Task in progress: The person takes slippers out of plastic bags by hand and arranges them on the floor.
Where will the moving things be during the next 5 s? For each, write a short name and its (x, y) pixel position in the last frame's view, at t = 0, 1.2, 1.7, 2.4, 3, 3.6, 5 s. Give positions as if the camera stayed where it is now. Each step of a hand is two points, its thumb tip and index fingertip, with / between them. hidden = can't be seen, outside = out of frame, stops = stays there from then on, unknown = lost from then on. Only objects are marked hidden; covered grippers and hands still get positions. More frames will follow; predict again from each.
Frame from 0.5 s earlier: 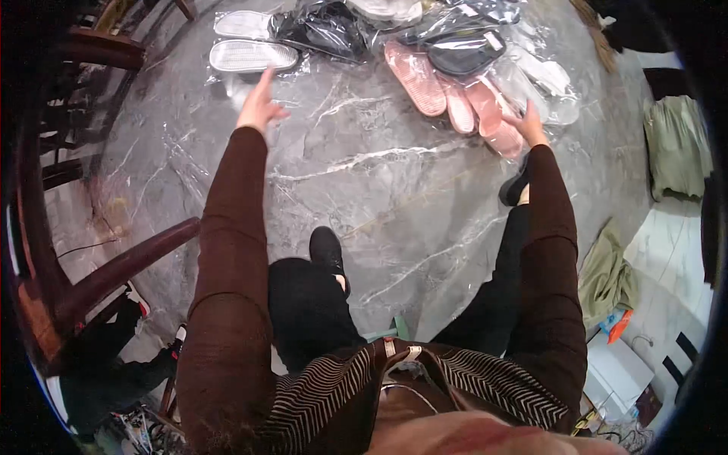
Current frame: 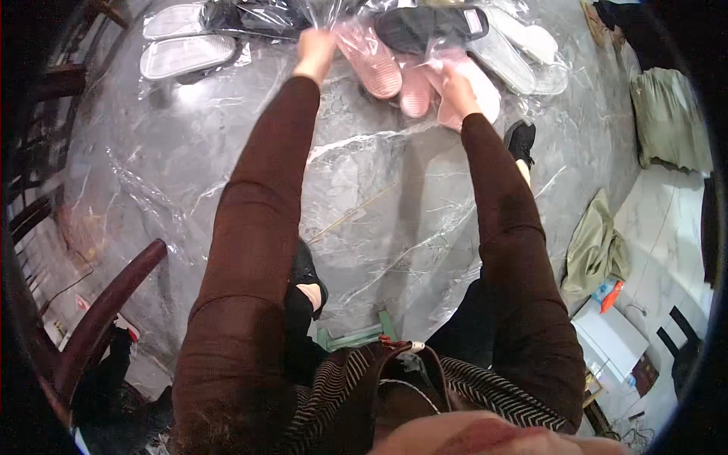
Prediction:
pair of pink slippers: (466, 91) (417, 341) (431, 410) (382, 376) (377, 339) (407, 423) outside
pair of light grey slippers: (333, 9) (344, 218) (299, 236) (299, 236) (299, 236) (296, 232) (314, 235)
clear plastic bag: (462, 84) (421, 305) (456, 355) (399, 300) (393, 279) (454, 303) (477, 398)
clear plastic bag: (330, 15) (336, 233) (297, 234) (297, 234) (297, 234) (298, 239) (320, 292)
left hand: (329, 39)/(330, 38) (352, 369)/(364, 357) (381, 400)/(357, 339) (326, 350)/(354, 331) (360, 334)/(363, 325) (300, 272)/(304, 269) (290, 348)/(290, 337)
right hand: (440, 74)/(438, 66) (470, 318)/(470, 295) (543, 408)/(544, 410) (466, 360)/(439, 365) (414, 322)/(401, 303) (451, 389)/(448, 377) (388, 449)/(384, 447)

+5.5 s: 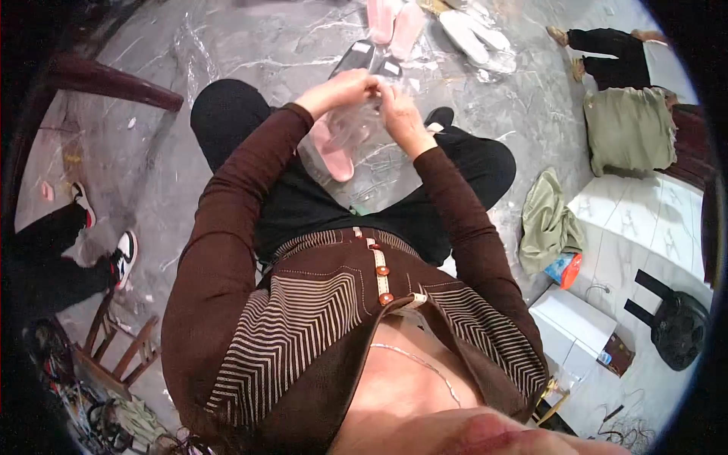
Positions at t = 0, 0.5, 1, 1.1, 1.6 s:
pair of light grey slippers: (357, 116) (367, 103) (362, 146) (363, 146) (374, 160)
clear plastic bag: (359, 127) (360, 122) (380, 160) (410, 157) (493, 117)
left hand: (374, 94)/(372, 89) (316, 35)/(316, 35) (323, 93)/(321, 97) (329, 98)/(329, 105) (350, 87)/(352, 90)
right hand: (381, 102)/(379, 93) (395, 111)/(395, 107) (424, 142)/(419, 133) (444, 142)/(442, 131) (532, 136)/(533, 132)

